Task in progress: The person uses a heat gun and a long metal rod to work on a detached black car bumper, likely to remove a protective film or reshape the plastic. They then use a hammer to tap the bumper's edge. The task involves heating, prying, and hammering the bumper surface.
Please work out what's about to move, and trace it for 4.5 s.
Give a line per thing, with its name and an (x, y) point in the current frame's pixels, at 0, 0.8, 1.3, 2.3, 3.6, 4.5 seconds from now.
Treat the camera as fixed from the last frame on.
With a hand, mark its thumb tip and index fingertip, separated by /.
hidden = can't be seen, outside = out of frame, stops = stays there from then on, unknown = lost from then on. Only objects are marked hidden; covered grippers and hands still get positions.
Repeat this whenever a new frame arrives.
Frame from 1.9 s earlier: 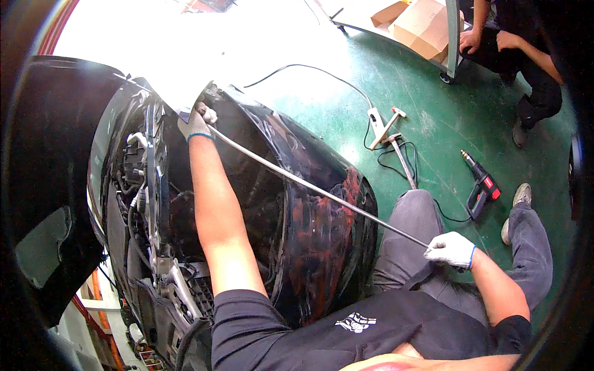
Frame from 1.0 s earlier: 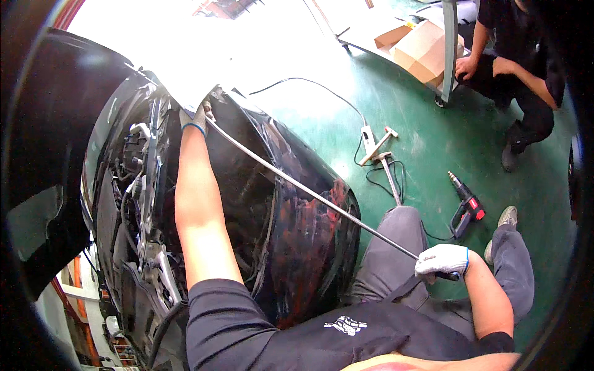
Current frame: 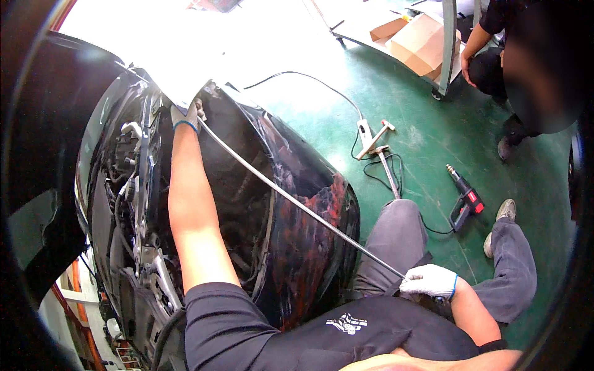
long metal rod: (304, 208) (299, 206) (299, 215) (306, 229) (271, 215) (241, 233)
right hand: (402, 288)/(405, 290) (400, 286)/(404, 288) (404, 303)/(401, 303) (413, 318)/(405, 319) (405, 338)/(402, 338) (336, 359)/(339, 360)

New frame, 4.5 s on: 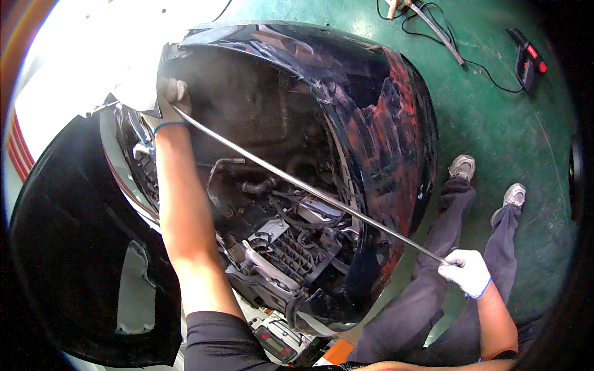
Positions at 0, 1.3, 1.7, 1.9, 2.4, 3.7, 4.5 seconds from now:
long metal rod: (314, 191) (341, 168) (326, 175) (324, 174) (340, 166) (359, 129) (350, 128)
left hand: (151, 74)/(155, 77) (140, 73)/(153, 65) (142, 77)/(156, 70) (145, 76)/(160, 70) (158, 78)/(169, 60) (161, 77)/(158, 72) (162, 76)/(160, 71)
right hand: (443, 271)/(446, 270) (489, 245)/(491, 247) (449, 246)/(452, 247) (452, 244)/(455, 246) (482, 244)/(482, 246) (494, 203)/(477, 185) (483, 190)/(476, 181)

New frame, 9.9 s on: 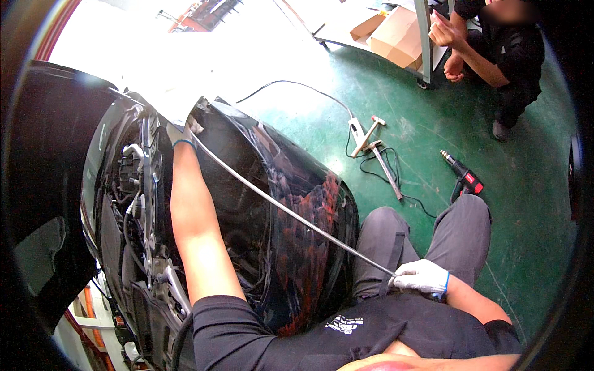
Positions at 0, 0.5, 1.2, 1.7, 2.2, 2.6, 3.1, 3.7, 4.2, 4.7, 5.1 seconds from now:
long metal rod: (292, 213) (296, 212) (296, 213) (290, 214) (293, 212) (292, 216) (303, 206) (306, 202) (295, 212) (300, 209) (294, 214)
right hand: (396, 283)/(393, 283) (400, 278)/(400, 282) (405, 276)/(402, 284) (395, 279)/(396, 284) (396, 278)/(397, 283) (393, 283)/(396, 286) (412, 268)/(415, 271) (418, 263)/(419, 265) (398, 278)/(401, 280) (406, 273)/(410, 282) (389, 285)/(399, 285)

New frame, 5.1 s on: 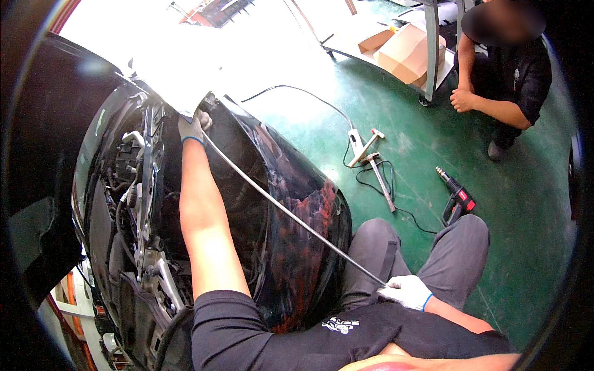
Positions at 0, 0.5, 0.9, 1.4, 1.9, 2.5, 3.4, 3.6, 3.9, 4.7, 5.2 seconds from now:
long metal rod: (292, 216) (299, 212) (304, 208) (293, 217) (297, 212) (292, 217) (294, 215) (297, 214) (300, 212) (299, 209) (294, 213)
right hand: (380, 292)/(389, 294) (397, 288)/(405, 292) (403, 280)/(410, 285) (382, 290)/(388, 291) (392, 286)/(397, 288) (379, 288)/(385, 290) (379, 288)/(385, 289) (389, 287)/(395, 289) (393, 285)/(399, 288) (396, 282)/(400, 286) (387, 289)/(392, 293)

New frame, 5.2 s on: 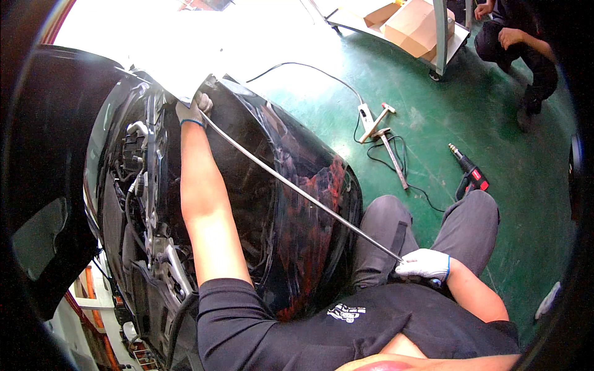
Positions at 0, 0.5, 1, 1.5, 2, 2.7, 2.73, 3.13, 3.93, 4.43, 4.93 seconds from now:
long metal rod: (301, 192) (294, 196) (301, 191) (302, 195) (301, 195) (314, 185) (314, 186) (302, 191) (307, 188) (300, 191) (306, 188)
right hand: (397, 271)/(402, 275) (382, 275)/(390, 275) (395, 271)/(404, 274) (393, 270)/(402, 271) (389, 272)/(398, 273) (413, 262)/(423, 266) (415, 261)/(424, 266) (395, 267)/(405, 266) (401, 267)/(409, 268) (387, 265)/(397, 266) (401, 265)/(410, 264)

